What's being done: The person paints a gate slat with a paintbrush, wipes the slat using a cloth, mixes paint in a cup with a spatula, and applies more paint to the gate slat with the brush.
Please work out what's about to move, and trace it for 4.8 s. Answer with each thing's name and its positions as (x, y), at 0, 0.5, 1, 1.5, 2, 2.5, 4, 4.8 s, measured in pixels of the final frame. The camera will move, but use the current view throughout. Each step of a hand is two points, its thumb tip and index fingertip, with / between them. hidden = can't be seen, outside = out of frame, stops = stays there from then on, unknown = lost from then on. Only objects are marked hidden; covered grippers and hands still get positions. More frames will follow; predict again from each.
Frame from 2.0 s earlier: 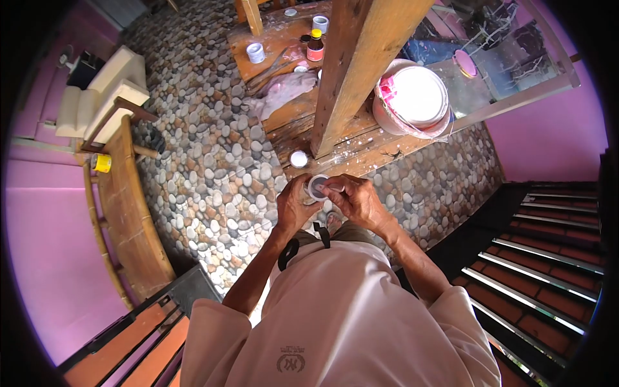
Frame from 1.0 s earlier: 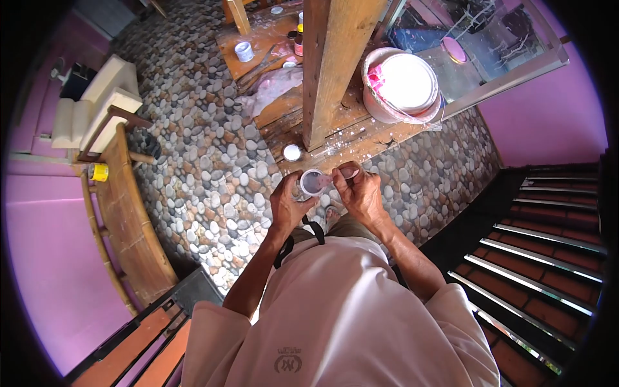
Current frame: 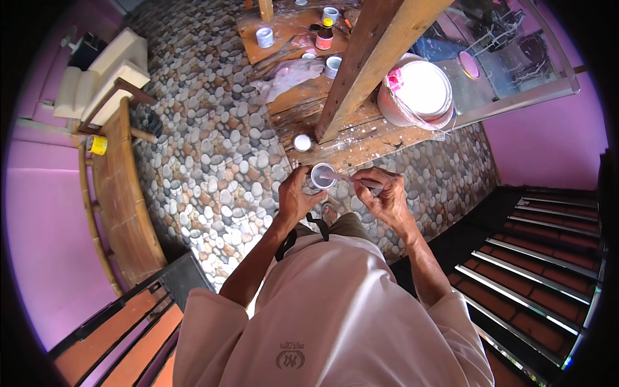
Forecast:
small white-rimmed paint cup: (322, 176) (317, 178) (318, 181) (314, 180) (314, 180) (313, 180) (216, 257) (185, 371)
paintbrush with pale handle: (350, 180) (342, 188) (344, 189) (348, 181) (348, 178) (349, 177) (234, 229) (163, 361)
left hand: (324, 191)/(314, 169) (321, 193)/(311, 170) (321, 196)/(310, 174) (319, 194)/(307, 173) (318, 192)/(304, 171) (319, 193)/(304, 170) (230, 260)/(207, 255) (193, 372)/(182, 372)
right hand: (360, 183)/(358, 175) (356, 202)/(348, 191) (362, 203)/(351, 193) (358, 188)/(356, 179) (360, 170)/(358, 174) (363, 167)/(358, 172) (245, 205)/(241, 212) (155, 357)/(157, 354)

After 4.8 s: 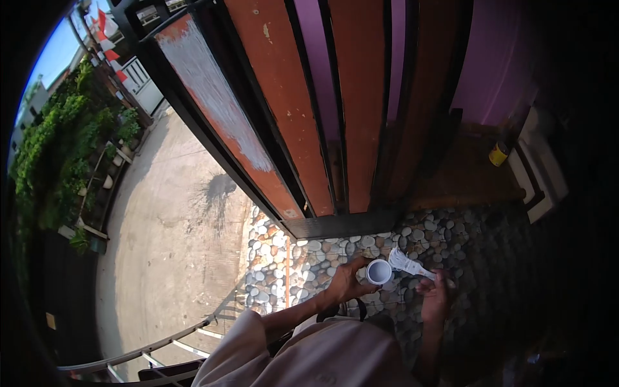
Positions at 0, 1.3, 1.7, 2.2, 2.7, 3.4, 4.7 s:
small white-rimmed paint cup: (378, 273) (218, 205) (218, 200) (218, 199) (218, 199) (216, 197) (219, 203)
paintbrush with pale handle: (420, 270) (157, 56) (162, 61) (157, 62) (155, 67) (165, 75) (166, 89)
left hand: (376, 289)/(373, 263) (222, 213)/(217, 202) (221, 210)/(217, 198) (223, 208)/(218, 198) (222, 208)/(217, 197) (220, 206)/(216, 196) (222, 212)/(218, 202)
right hand: (441, 275)/(435, 272) (162, 71)/(152, 61) (169, 80)/(154, 67) (163, 76)/(153, 64) (162, 85)/(147, 71) (172, 93)/(158, 81) (168, 103)/(163, 94)

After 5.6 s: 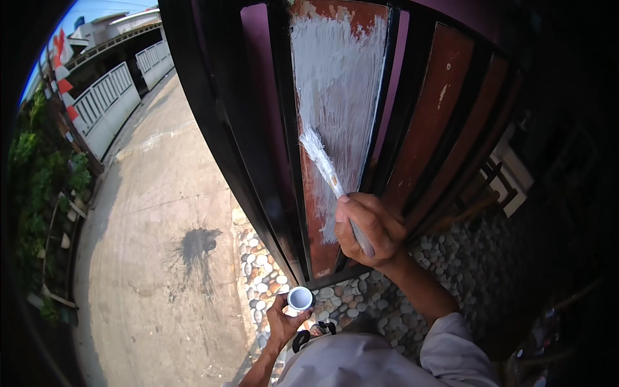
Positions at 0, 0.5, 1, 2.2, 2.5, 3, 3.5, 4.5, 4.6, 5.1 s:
paintbrush with pale handle: (336, 184) (344, 202) (345, 176) (404, 110) (379, 145) (398, 118) (410, 68) (377, 65) (361, 83) (411, 47)
right hand: (340, 214)/(345, 199) (353, 219)/(350, 207) (354, 216)/(344, 192) (413, 142)/(407, 118) (391, 175)/(377, 156) (407, 156)/(398, 128) (415, 116)/(410, 85) (387, 119)/(372, 72) (370, 131)/(357, 95) (425, 73)/(424, 46)

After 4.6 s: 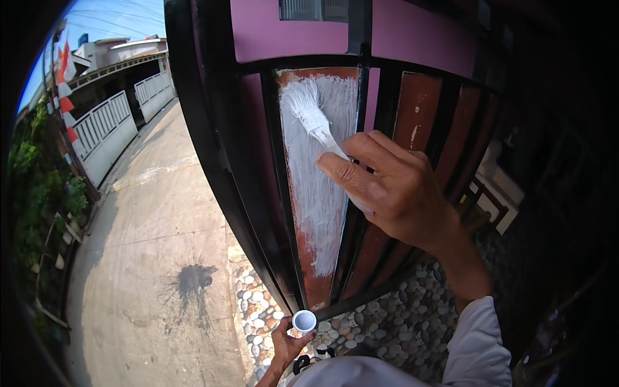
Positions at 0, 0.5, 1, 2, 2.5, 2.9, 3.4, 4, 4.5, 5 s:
small white-rimmed paint cup: (304, 322) (304, 323) (305, 322) (305, 318) (306, 317) (307, 317) (306, 318) (308, 316) (290, 320) (289, 318)
paintbrush with pale handle: (331, 145) (364, 117) (365, 125) (381, 99) (385, 101) (417, 123) (409, 123) (376, 173) (344, 276) (361, 252)
left hand: (316, 332)/(299, 321) (316, 331)/(299, 321) (317, 331)/(300, 320) (319, 327)/(302, 316) (319, 326)/(303, 315) (320, 326)/(303, 316) (319, 327)/(302, 316) (320, 324)/(304, 313) (300, 331)/(290, 314) (296, 330)/(289, 312)
right hand: (340, 181)/(327, 156) (374, 136)/(375, 113) (376, 137)/(377, 120) (403, 104)/(393, 97) (412, 108)/(397, 103) (428, 141)/(429, 123) (411, 140)/(414, 124) (376, 193)/(382, 177) (342, 287)/(347, 280) (355, 257)/(359, 249)

